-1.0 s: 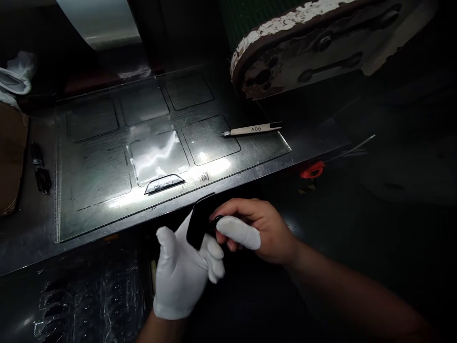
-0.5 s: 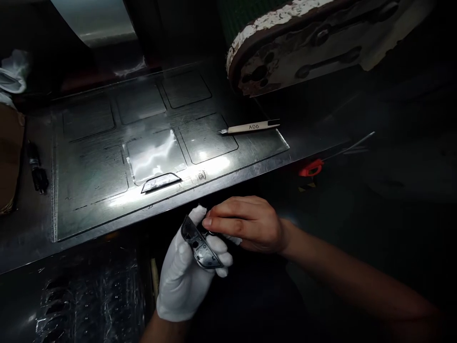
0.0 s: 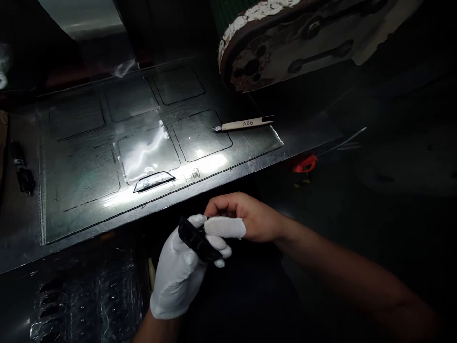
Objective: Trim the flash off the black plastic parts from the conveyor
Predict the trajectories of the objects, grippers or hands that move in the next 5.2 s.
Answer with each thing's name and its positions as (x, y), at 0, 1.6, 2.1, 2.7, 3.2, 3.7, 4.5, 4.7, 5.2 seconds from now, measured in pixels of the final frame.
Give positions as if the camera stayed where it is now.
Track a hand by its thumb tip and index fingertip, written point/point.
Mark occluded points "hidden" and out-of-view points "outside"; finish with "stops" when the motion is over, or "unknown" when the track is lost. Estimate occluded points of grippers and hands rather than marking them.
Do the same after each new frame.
black plastic part: (199, 240) hidden hidden (165, 267) (185, 245) (181, 244) (169, 238) (173, 236) (189, 232)
utility knife marked A06: (245, 124) (245, 124) (245, 124) (229, 155) (209, 227) (202, 230) (192, 232) (195, 231) (217, 230)

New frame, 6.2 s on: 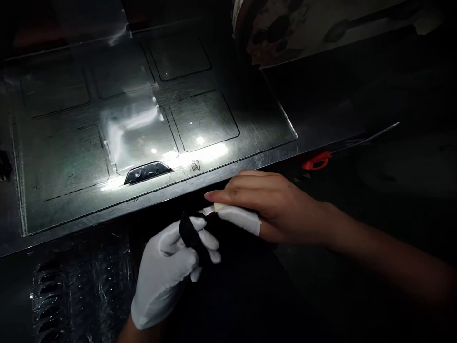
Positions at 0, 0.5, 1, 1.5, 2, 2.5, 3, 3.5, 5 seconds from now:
black plastic part: (193, 240) (186, 239) (187, 239) (178, 237) (158, 227) (171, 231) (172, 229) (176, 229) (165, 229)
utility knife marked A06: (215, 208) (201, 210) (200, 206) (199, 199) (197, 211) (192, 210) (195, 216) (198, 218) (193, 220)
left hand: (198, 246)/(204, 224) (191, 239)/(202, 225) (191, 241)/(202, 225) (177, 240)/(188, 219) (152, 229)/(162, 206) (174, 234)/(171, 207) (172, 230)/(172, 206) (177, 228)/(176, 205) (162, 229)/(168, 206)
right hand: (229, 216)/(207, 201) (223, 207)/(196, 203) (225, 200)/(205, 201) (226, 198)/(211, 203) (224, 210)/(208, 214) (210, 212)/(202, 215) (218, 217)/(214, 225) (220, 219)/(222, 226) (218, 220)/(218, 227)

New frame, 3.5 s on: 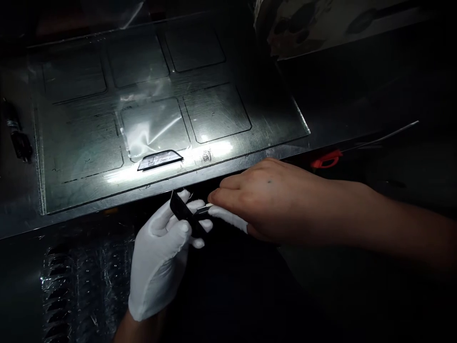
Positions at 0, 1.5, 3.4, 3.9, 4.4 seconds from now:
black plastic part: (187, 215) (178, 214) (156, 212) (187, 215) (216, 205)
utility knife marked A06: (208, 207) (204, 209) (204, 204) (254, 110) (275, 113)
red air blow gun: (326, 159) (326, 159) (326, 159) (326, 159) (342, 159)
left hand: (189, 214)/(187, 193) (176, 212)/(180, 193) (162, 213)/(153, 196) (189, 214)/(181, 198) (223, 207)/(215, 197)
right hand: (231, 208)/(232, 214) (230, 208)/(229, 215) (231, 206)/(213, 205) (269, 140)/(259, 116) (331, 148)/(314, 153)

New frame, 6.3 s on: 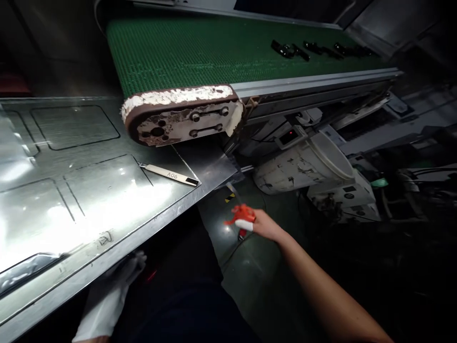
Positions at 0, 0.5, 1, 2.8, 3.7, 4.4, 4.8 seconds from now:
utility knife marked A06: (169, 174) (169, 174) (169, 174) (172, 176) outside (154, 168) (149, 171)
red air blow gun: (243, 217) (220, 194) (222, 190) stops
left hand: (142, 263)/(137, 253) outside/(38, 334) outside unknown
right hand: (235, 223)/(232, 214) (199, 202)/(201, 204) outside (183, 179)/(178, 174) (40, 235)/outside (181, 178)/(153, 167) (168, 180)/(153, 170)

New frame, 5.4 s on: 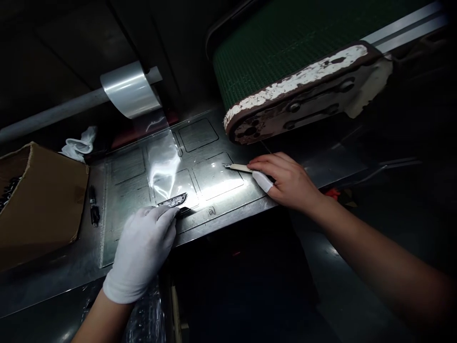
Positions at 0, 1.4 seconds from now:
black plastic part: (183, 212) (166, 288)
left hand: (172, 221)/(178, 210) (161, 302)/(163, 305)
right hand: (263, 176)/(248, 167) (176, 304)/(169, 300)

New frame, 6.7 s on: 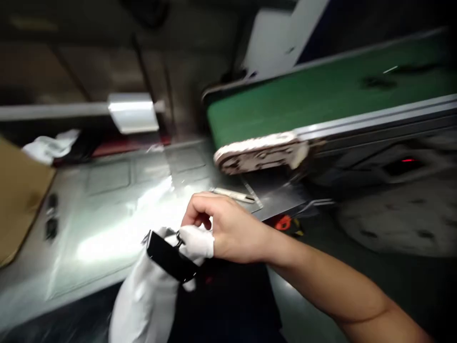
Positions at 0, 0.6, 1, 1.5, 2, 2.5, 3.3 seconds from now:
black plastic part: (171, 257) (160, 300) (172, 300) (180, 302) (172, 299) (163, 278) (166, 303)
left hand: (154, 270)/(172, 241) (144, 306)/(166, 269) (158, 304)/(176, 269) (191, 310)/(192, 278) (169, 295)/(182, 266) (155, 272)/(171, 260) (150, 309)/(176, 272)
right hand: (186, 243)/(191, 233) (172, 280)/(180, 276) (181, 279)/(186, 278) (187, 281)/(180, 283) (180, 279)/(178, 279) (175, 264)/(175, 277) (189, 292)/(178, 294)

